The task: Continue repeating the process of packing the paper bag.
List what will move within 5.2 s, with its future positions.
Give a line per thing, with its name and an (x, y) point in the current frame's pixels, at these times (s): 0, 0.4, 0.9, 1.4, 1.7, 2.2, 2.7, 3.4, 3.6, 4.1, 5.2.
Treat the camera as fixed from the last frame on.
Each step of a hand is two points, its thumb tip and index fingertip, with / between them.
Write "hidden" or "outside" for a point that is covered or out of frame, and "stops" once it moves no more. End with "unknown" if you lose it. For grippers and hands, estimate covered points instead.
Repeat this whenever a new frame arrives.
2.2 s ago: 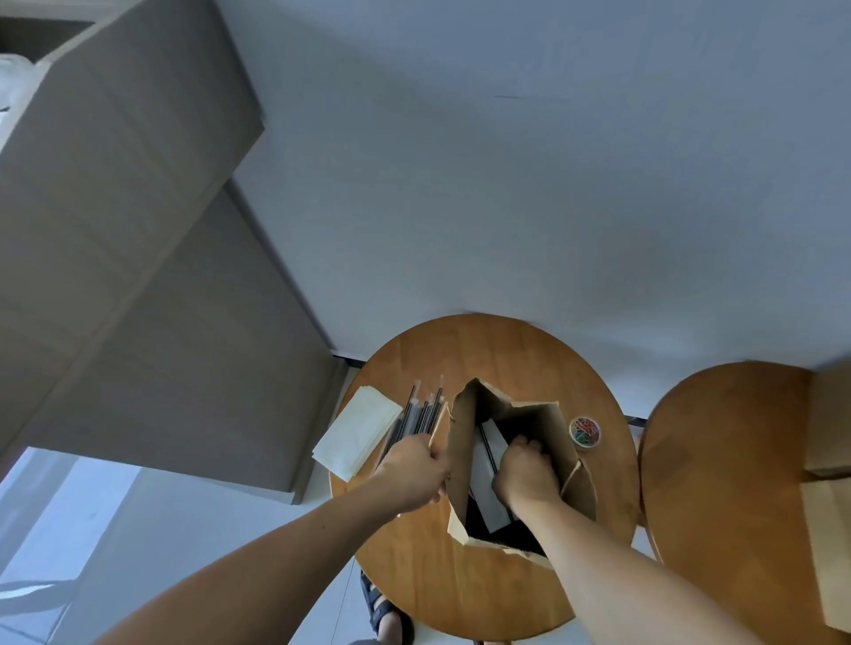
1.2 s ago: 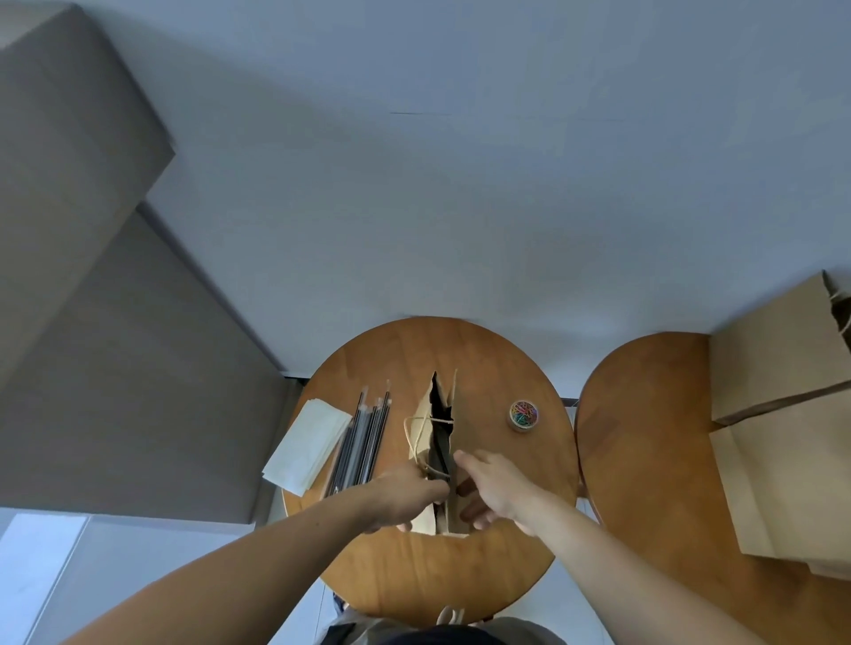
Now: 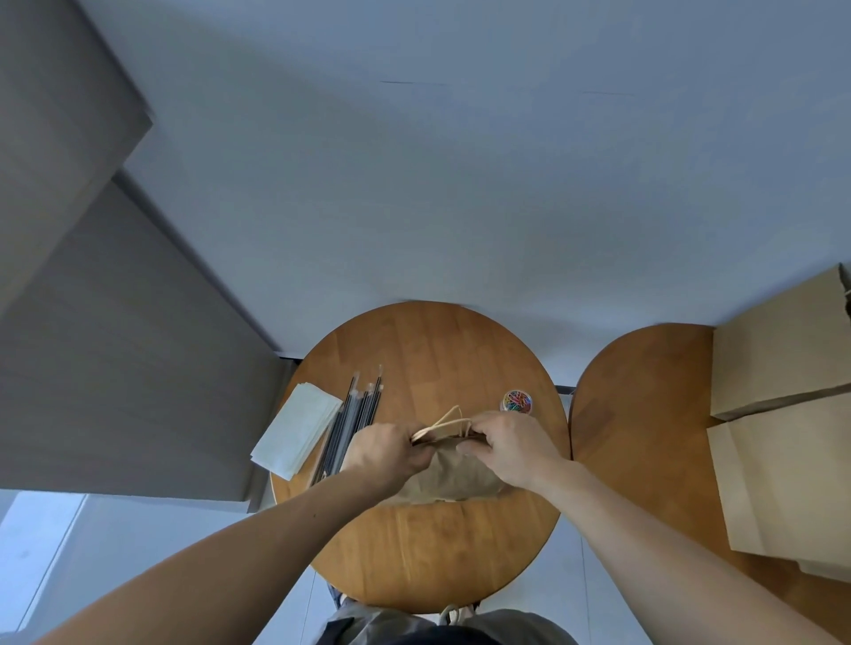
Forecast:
brown paper bag: (445, 472) (445, 453) (449, 445) (448, 447) (449, 448) (451, 454) (440, 463) (434, 478) (439, 476) (450, 476) (448, 464)
red paper clip: hidden hidden hidden hidden hidden hidden (455, 412) hidden hidden hidden (448, 438)
left hand: (431, 442)/(414, 460) (428, 421)/(419, 439) (426, 415)/(427, 422) (425, 417)/(426, 424) (426, 418)/(429, 425) (431, 421)/(431, 430) (434, 421)/(434, 429) (430, 438)/(415, 462) (432, 436)/(417, 459) (439, 441)/(428, 460) (391, 476)/(385, 441)
right hand: (456, 442)/(462, 440) (514, 389)/(509, 401) (525, 404)/(523, 411) (519, 396)/(520, 405) (522, 395)/(523, 402) (511, 388)/(505, 383) (459, 413)/(459, 411) (441, 430)/(444, 425) (441, 427)/(442, 421) (451, 443)/(450, 425) (490, 443)/(494, 387)

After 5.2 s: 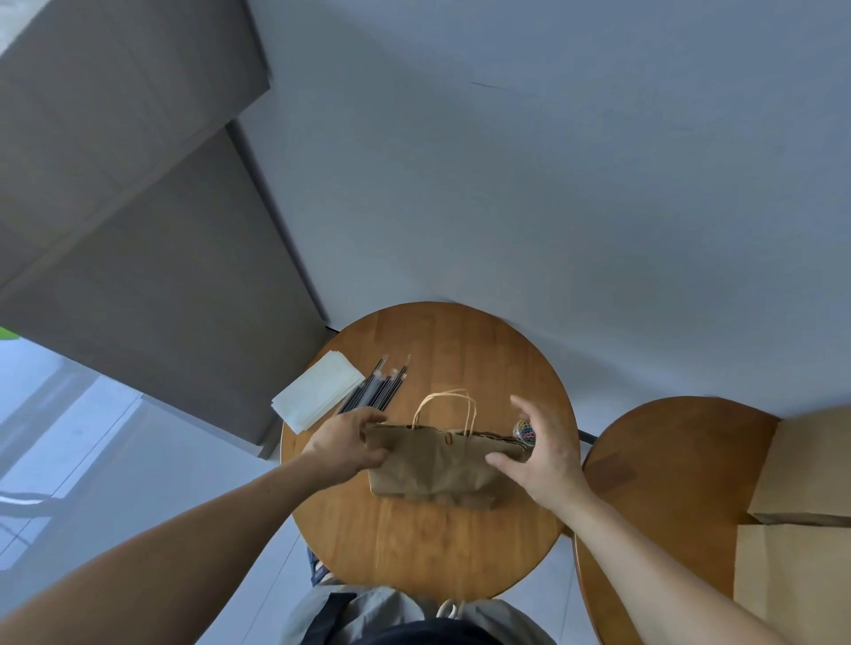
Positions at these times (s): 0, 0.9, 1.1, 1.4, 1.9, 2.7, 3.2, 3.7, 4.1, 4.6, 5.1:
brown paper bag: (441, 463) (420, 409) (374, 372) (238, 319) outside outside outside outside outside outside outside
red paper clip: (448, 438) (417, 357) (363, 309) (188, 193) hidden outside outside outside outside outside hidden
left hand: (385, 455)/(389, 422) (350, 391)/(354, 390) (286, 349)/(292, 345) (82, 258)/(101, 272) unknown
right hand: (487, 455)/(508, 403) (478, 371)/(479, 372) (443, 325)/(443, 333) (328, 222)/(342, 232) outside outside outside outside outside outside outside

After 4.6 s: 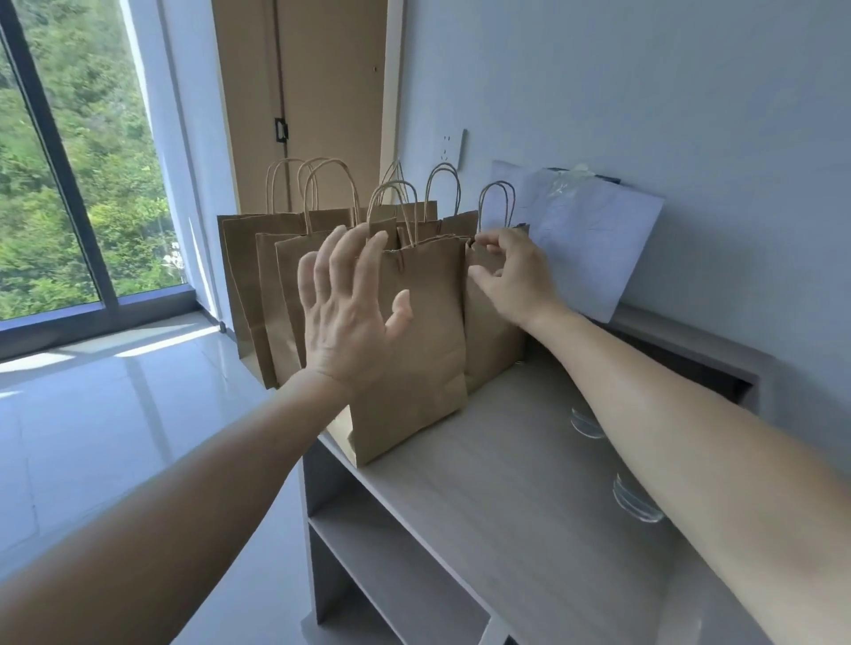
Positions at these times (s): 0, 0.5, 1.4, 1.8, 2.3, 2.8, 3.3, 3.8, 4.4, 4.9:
left hand: (400, 292)/(375, 236) (724, 434)/(690, 369) outside outside unknown
right hand: (473, 266)/(475, 241) (782, 446)/(788, 393) outside outside unknown

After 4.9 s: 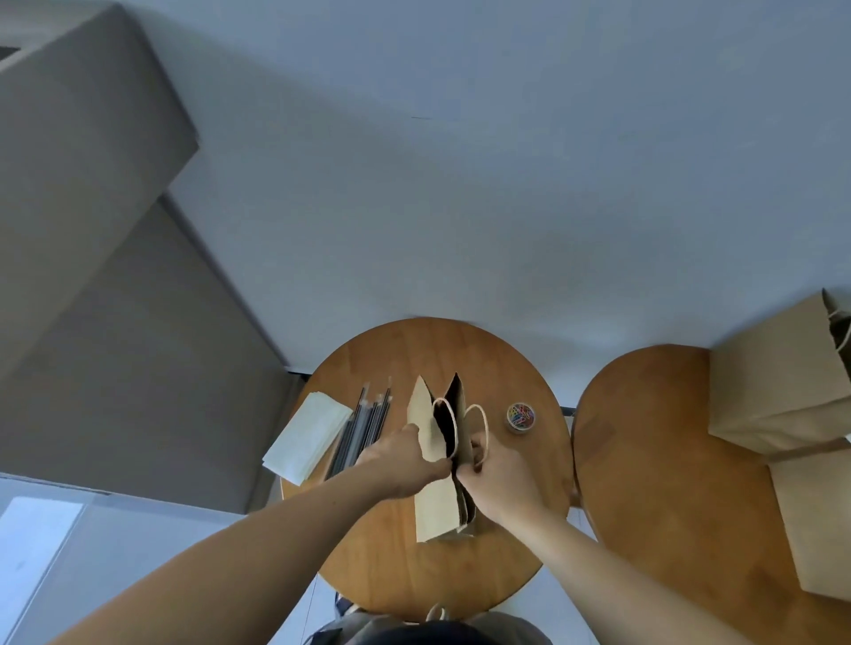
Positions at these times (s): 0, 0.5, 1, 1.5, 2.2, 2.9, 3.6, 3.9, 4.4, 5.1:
brown paper bag: (443, 465) (451, 454) (445, 462) (425, 454) stops
clear lidded plastic cup: hidden hidden hidden outside outside outside outside outside outside (453, 329)
left hand: (451, 464)/(415, 435) (396, 442)/(393, 453) (425, 455)/(409, 428) (398, 410)/(387, 370) (143, 253)/(96, 201) outside outside outside (40, 70)/outside (410, 391)/(400, 346)
right hand: (460, 462)/(462, 455) (494, 446)/(505, 438) (467, 460)/(488, 434) (479, 409)/(480, 378) (262, 243)/(276, 210) outside outside outside outside (434, 336)/(454, 267)

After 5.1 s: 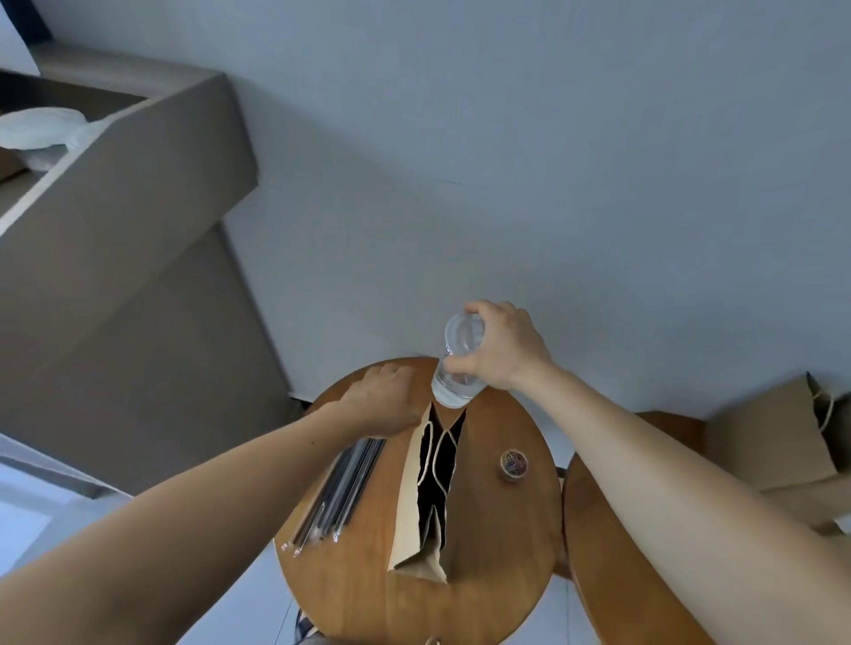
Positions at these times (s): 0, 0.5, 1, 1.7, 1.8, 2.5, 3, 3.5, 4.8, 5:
brown paper bag: (427, 495) (421, 495) (427, 488) (445, 476) (448, 479) (451, 481) (442, 483) stops
clear lidded plastic cup: (460, 359) (449, 398) (426, 482) (429, 492) (428, 490) (439, 483) stops
white paper napkin: hidden hidden hidden hidden hidden hidden hidden (298, 439) (311, 457) (321, 456)
left hand: (413, 416)/(409, 374) (422, 472)/(406, 488) (396, 464)/(391, 489) (391, 464)/(385, 482) (390, 465)/(385, 482) (420, 460)/(410, 457) (368, 403)/(369, 384) (289, 427)/(292, 417) (312, 434)/(311, 449) (322, 443)/(320, 448)
right hand: (442, 364)/(466, 307) (434, 411)/(464, 355) (424, 516)/(412, 445) (419, 509)/(432, 469) (419, 509)/(433, 465) (442, 454)/(443, 460) (404, 370)/(402, 369) (323, 438)/(329, 448) (320, 462)/(319, 449) (342, 462)/(339, 459)

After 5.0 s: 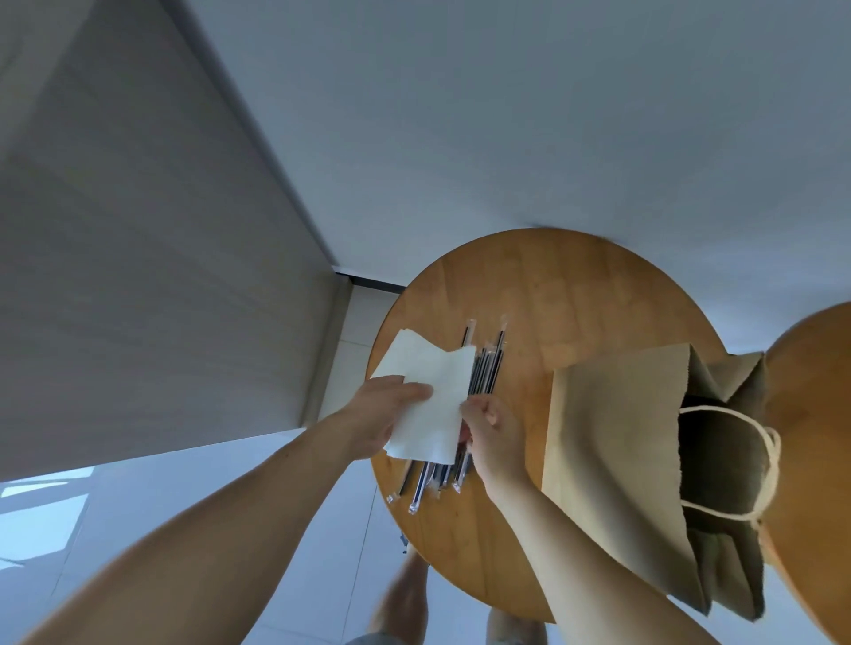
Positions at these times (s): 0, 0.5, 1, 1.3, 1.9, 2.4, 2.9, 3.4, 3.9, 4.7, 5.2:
brown paper bag: (654, 468) (654, 468) (654, 468) (654, 468) (654, 468) (654, 468) (654, 468) (654, 468) (667, 499) (680, 499) (691, 495)
white paper napkin: (432, 406) (415, 400) (432, 394) (422, 408) (484, 354) (583, 318) outside outside (766, 352) (670, 406) (639, 456)
wrapped black straw: hidden (485, 407) (491, 403) (474, 418) (488, 363) (570, 337) outside outside (757, 361) (655, 423) (632, 467)
left hand: (433, 390)/(425, 389) (415, 386)/(409, 389) (430, 374)/(427, 377) (419, 388)/(417, 389) (486, 341)/(498, 335) (598, 297)/(598, 283) outside (744, 387)/(738, 304) (678, 474)/(637, 470) (638, 462)/(641, 491) (626, 478)/(628, 509)
right hand: (463, 412)/(460, 411) (477, 417)/(483, 427) (483, 417)/(494, 428) (467, 418)/(483, 417) (474, 418)/(479, 440) (602, 364)/(648, 319) outside outside (740, 370)/(763, 374) (664, 451)/(654, 439) (621, 466)/(628, 459)

